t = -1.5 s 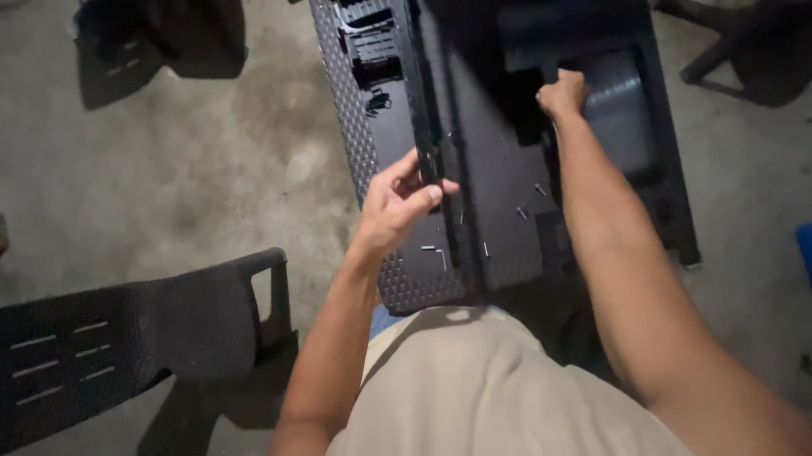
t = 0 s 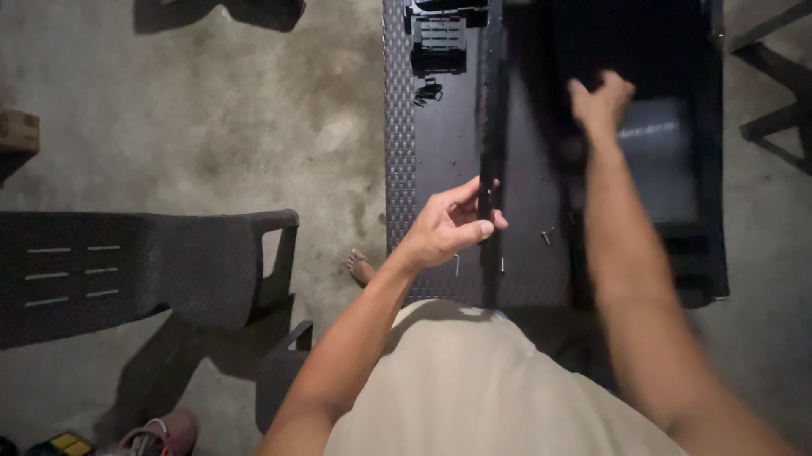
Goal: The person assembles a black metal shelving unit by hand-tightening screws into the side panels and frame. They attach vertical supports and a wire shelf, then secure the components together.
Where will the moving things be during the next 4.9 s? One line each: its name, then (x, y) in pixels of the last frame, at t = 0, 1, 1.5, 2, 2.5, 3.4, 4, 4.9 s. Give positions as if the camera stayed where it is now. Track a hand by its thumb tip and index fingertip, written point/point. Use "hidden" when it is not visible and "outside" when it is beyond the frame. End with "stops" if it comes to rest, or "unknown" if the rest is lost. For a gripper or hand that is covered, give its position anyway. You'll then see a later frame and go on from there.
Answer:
black-framed wire shelf: (492, 114) (430, 115) (453, 65) outside outside outside outside outside
left hand: (489, 229)/(496, 182) (452, 290)/(461, 263) (394, 118)/(404, 95) outside outside outside outside outside
right hand: (576, 84)/(600, 75) (429, 132)/(425, 100) (478, 117)/(476, 96) (486, 53)/(495, 22) (502, 64)/(519, 50) outside outside outside

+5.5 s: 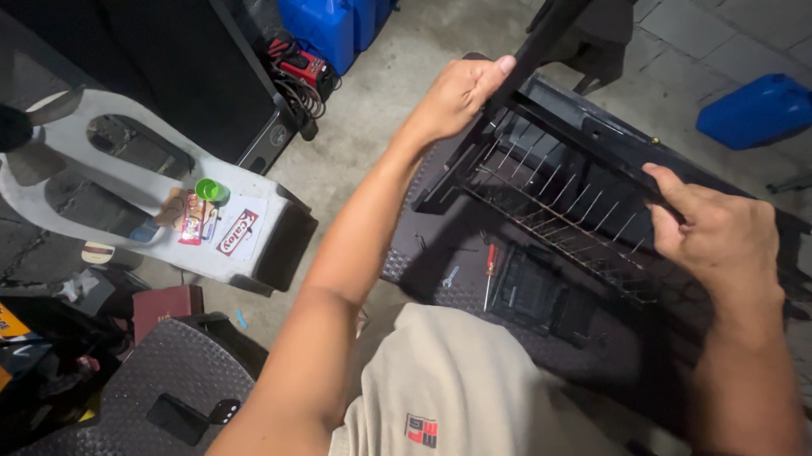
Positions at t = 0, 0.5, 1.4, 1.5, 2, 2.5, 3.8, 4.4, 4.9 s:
black-framed wire shelf: (628, 222) (629, 226) (628, 219) (630, 216) (638, 230) (641, 234) (643, 237) (646, 241) (650, 242)
black metal side frame with panel: (523, 66) (532, 66) (542, 72) (547, 76) (558, 85) (566, 87) (568, 88) (565, 87) (560, 85)
left hand: (507, 64)/(490, 84) (509, 75)/(498, 84) (517, 86)/(508, 89) (522, 86)/(507, 100) (526, 97)/(521, 97) (530, 101)/(522, 101) (528, 109)/(520, 108) (532, 96)/(521, 110) (524, 85)/(530, 119)
right hand: (655, 205)/(649, 168) (661, 212)/(657, 171) (669, 214)/(664, 178) (672, 211)/(668, 175) (675, 220)/(675, 184) (670, 225)/(670, 189) (678, 228)/(674, 197) stops

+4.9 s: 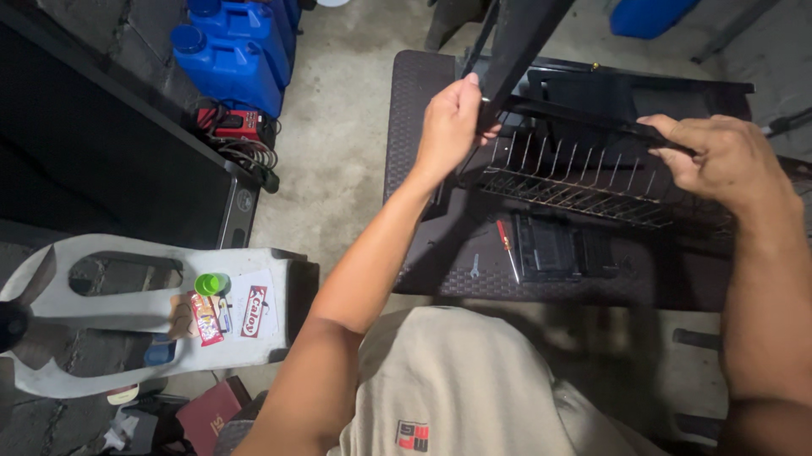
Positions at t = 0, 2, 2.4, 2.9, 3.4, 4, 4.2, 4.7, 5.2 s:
black-framed wire shelf: (641, 175) (663, 246) (645, 246) (635, 248) (614, 250) (593, 241) stops
black metal side frame with panel: (505, 63) (511, 158) (524, 140) (545, 123) (562, 97) (590, 94) (641, 111) hidden hidden
small silver screw: hidden hidden hidden hidden hidden hidden hidden (478, 177) (437, 204)
left hand: (474, 77)/(491, 105) (484, 126)/(487, 138) (500, 107)/(512, 125) (528, 98)/(536, 118) (540, 86)/(552, 110) (531, 88)/(546, 110) (554, 88)/(543, 107) (477, 181)/(470, 181) (441, 209)/(434, 207)
right hand: (659, 156)/(645, 125) (589, 172)/(591, 174) (572, 174)/(583, 183) (568, 178)/(568, 177) (558, 196)/(558, 193) (658, 44)/(662, 49) (660, 54)/(683, 54) unknown

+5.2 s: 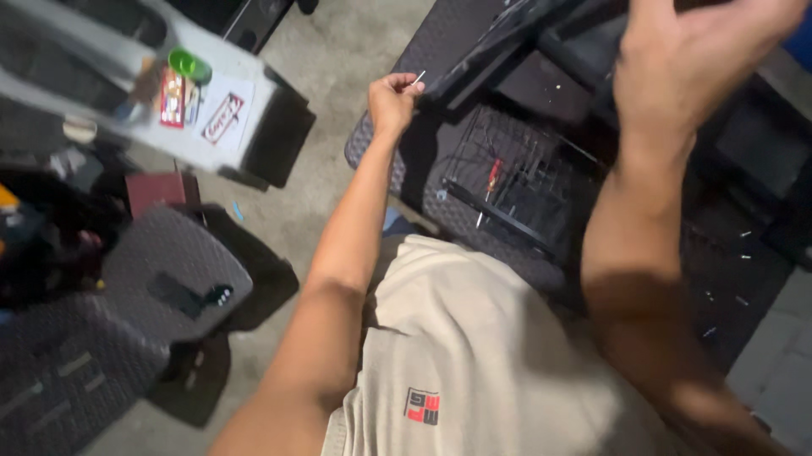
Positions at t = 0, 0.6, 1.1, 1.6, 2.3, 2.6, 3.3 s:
black metal side frame with panel: hidden (630, 44) (643, 38) (651, 49) outside outside outside
small silver screw: (420, 77) (471, 6) (475, 6) outside stops
left hand: (420, 84)/(415, 79) (467, 15)/(461, 11) (474, 13)/(470, 8) (503, 1)/(500, 3) (557, 51)/(578, 12) (645, 62)/(682, 20) (733, 87)/(762, 76)

